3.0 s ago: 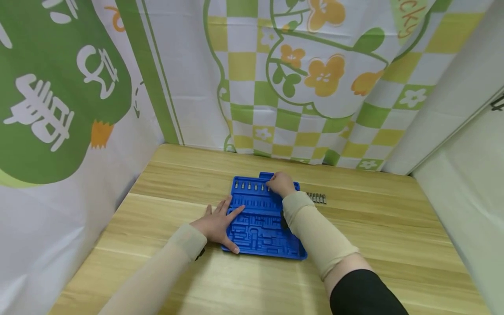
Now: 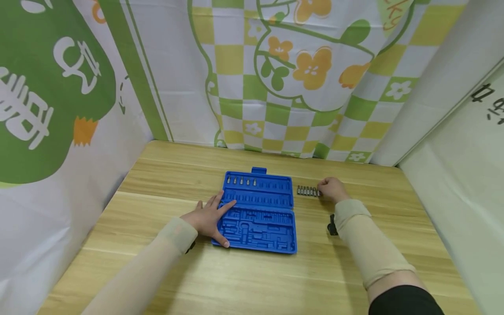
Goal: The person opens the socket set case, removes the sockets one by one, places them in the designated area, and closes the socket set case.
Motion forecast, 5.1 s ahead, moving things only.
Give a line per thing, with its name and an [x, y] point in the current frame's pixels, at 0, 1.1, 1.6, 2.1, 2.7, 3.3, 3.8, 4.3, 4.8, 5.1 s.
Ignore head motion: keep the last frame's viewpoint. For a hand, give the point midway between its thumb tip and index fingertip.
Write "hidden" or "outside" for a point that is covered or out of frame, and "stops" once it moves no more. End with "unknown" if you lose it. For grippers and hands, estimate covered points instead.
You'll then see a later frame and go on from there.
small silver bit socket: [255, 183] [255, 183] [255, 183] [255, 183] [255, 183] [255, 183] [253, 182] [254, 183] [275, 174] [299, 174]
right hand: [321, 188] [321, 189] [320, 190] [322, 184] [282, 170] [263, 177] [259, 180] [258, 179] [279, 168] [303, 167]

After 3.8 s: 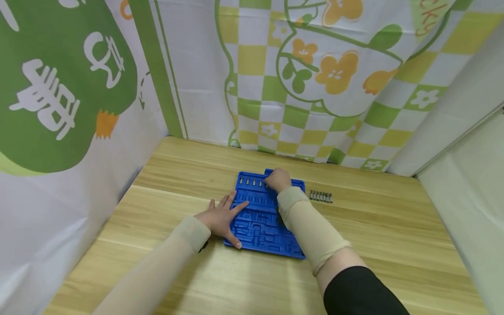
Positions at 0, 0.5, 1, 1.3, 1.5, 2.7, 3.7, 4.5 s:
small silver bit socket: [266, 184] [267, 185] [289, 177] [313, 178] [320, 181] hidden [334, 198] [335, 199]
right hand: [272, 182] [272, 181] [293, 171] [318, 172] [324, 175] unknown

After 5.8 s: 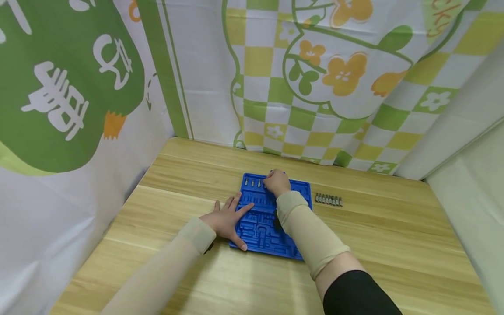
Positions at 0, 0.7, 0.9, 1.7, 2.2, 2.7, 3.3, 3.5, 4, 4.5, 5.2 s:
small silver bit socket: [265, 185] [266, 184] [267, 184] [310, 181] [330, 185] [348, 195] [351, 204] [348, 204] stops
right hand: [270, 182] [269, 179] [271, 177] [312, 174] [333, 178] [350, 188] [352, 199] [350, 198] stops

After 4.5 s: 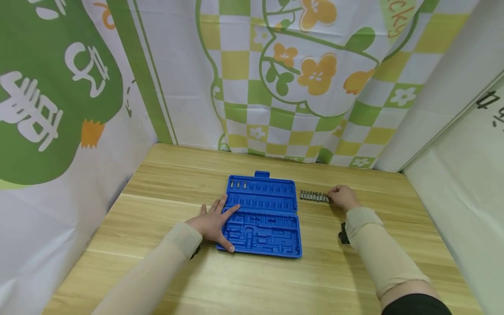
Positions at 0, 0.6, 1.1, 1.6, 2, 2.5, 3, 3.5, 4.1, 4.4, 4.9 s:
small silver bit socket: [245, 186] [245, 186] [245, 186] [245, 186] [245, 186] [245, 186] [246, 186] [245, 185] [246, 186] [246, 184] [255, 180]

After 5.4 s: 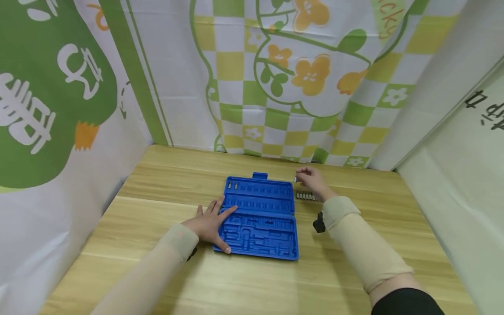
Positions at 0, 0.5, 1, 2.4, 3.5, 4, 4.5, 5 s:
small silver bit socket: [296, 179] [324, 186] [331, 195] [327, 198] stops
small silver bit socket: [236, 186] [236, 186] [236, 186] [236, 186] [236, 186] [235, 186] [235, 185] [251, 180]
right hand: [299, 173] [326, 180] [334, 190] unknown

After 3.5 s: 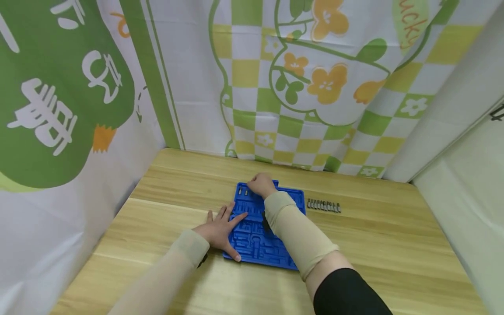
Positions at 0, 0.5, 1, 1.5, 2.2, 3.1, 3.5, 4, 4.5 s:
small silver bit socket: [247, 192] [246, 192] [246, 190] [262, 186] [307, 188] [345, 204] [346, 209] stops
right hand: [254, 185] [250, 190] [252, 183] [266, 179] [309, 180] [346, 197] [347, 203] [345, 203] unknown

